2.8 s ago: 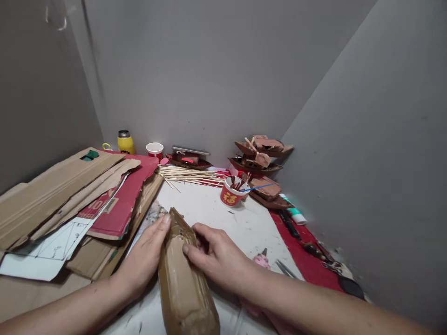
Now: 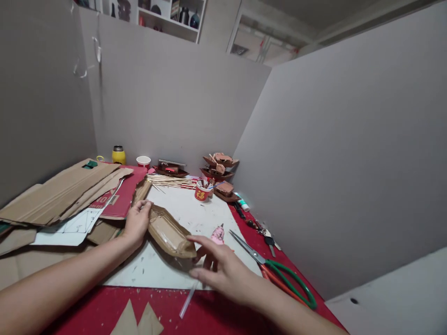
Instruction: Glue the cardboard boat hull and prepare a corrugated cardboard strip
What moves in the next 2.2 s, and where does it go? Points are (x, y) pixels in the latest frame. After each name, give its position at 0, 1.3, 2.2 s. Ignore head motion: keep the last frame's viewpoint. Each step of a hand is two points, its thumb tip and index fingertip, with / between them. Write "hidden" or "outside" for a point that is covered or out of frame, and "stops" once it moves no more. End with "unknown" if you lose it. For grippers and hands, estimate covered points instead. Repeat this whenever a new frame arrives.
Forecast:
cardboard boat hull: (170, 234) (169, 255) (167, 241)
left hand: (153, 202)/(153, 205) (164, 243)/(162, 250) (160, 232)/(154, 238)
right hand: (192, 270)/(186, 240) (208, 243)/(190, 232) (189, 214)/(185, 212)

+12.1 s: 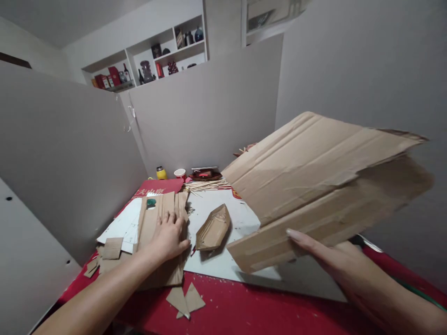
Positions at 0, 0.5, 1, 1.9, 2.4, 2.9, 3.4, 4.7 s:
cardboard sheet with long flap and red-green back: hidden hidden (314, 192) (274, 185) (192, 185) (182, 176) hidden (174, 174)
cardboard sheet with small green patch: (159, 233) (145, 221) (135, 223) (104, 239) stops
scissors with orange and green handles: (412, 291) (412, 291) (412, 291) (412, 291) (412, 291) (353, 273) (356, 274) (315, 267)
left hand: (185, 241)/(183, 219) (164, 225)/(174, 213) (162, 203)/(160, 202) (213, 232)/(219, 223) (189, 201)/(195, 194) (175, 190)/(180, 192) unknown

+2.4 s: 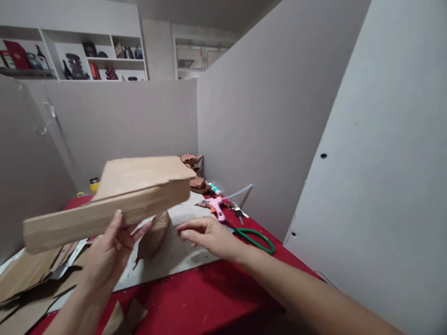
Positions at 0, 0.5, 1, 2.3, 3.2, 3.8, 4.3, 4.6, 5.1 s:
cardboard sheet with long flap and red-green back: (129, 194) (119, 186) hidden (110, 185) (145, 202) (116, 205) (115, 189) (128, 212) (121, 205)
scissors with orange and green handles: (248, 236) (238, 236) (239, 237) (222, 241) (236, 216) (229, 242) (221, 270) (215, 292) (205, 286)
left hand: (125, 211)/(133, 202) (111, 202)/(117, 203) unknown
right hand: (184, 233)/(176, 232) (254, 245)/(253, 246) (255, 247)/(247, 242) (237, 253)/(235, 252) (232, 221)/(231, 228) (220, 253)/(215, 254) unknown

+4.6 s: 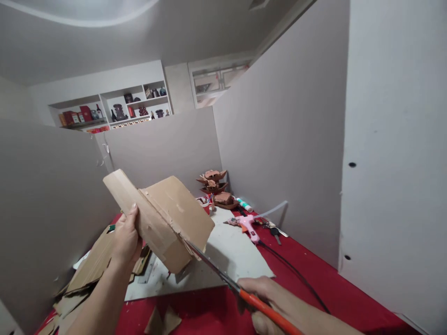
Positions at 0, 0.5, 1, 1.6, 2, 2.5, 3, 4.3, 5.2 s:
cardboard sheet with long flap and red-green back: (164, 221) (159, 215) (141, 222) (139, 219) (147, 216) (167, 222) (179, 223) (111, 253) (119, 251)
scissors with orange and green handles: (236, 288) (227, 282) (200, 271) (201, 271) (199, 268) (207, 270) (222, 274) (140, 276) (154, 272)
left hand: (140, 204)/(142, 206) (135, 203)/(139, 207) (136, 222)/(138, 219) (137, 220)/(139, 221) (146, 212)/(144, 213) (160, 218)/(157, 216) (169, 218)/(166, 213) (99, 254)/(99, 250) (107, 251)/(107, 247)
right hand: (244, 324)/(257, 318) (229, 306)/(244, 307) (199, 289)/(216, 295) (199, 292)/(213, 289) (196, 282)/(207, 295) (204, 287)/(218, 294) (216, 294)/(237, 301) (135, 276)/(148, 304) (152, 263)/(159, 303)

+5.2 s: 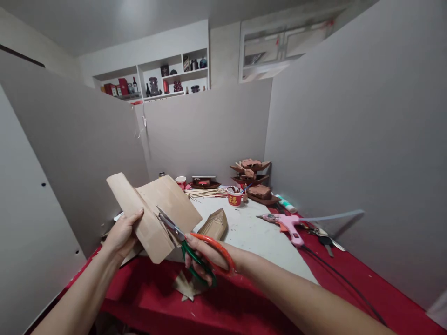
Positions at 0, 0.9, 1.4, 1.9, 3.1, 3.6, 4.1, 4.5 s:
cardboard sheet with long flap and red-green back: (155, 214) (148, 205) (160, 215) (151, 218) (147, 228) (150, 240) (138, 234) (132, 206)
scissors with orange and green handles: (187, 240) (194, 250) (188, 248) (180, 248) (174, 245) (176, 239) (163, 228) (150, 204)
left hand: (146, 211)/(145, 208) (150, 213)/(149, 214) (157, 214)/(155, 211) (149, 214)/(145, 210) (145, 214)/(140, 209) (144, 216)/(140, 212) (137, 208)/(134, 204) (132, 189)/(131, 185)
right hand: (187, 231)/(190, 266) (195, 246)/(201, 282) (186, 247)/(191, 276) (179, 247)/(185, 277) (172, 237)/(181, 275) (170, 236)/(156, 260) (154, 220)/(137, 240) (137, 206)/(153, 224)

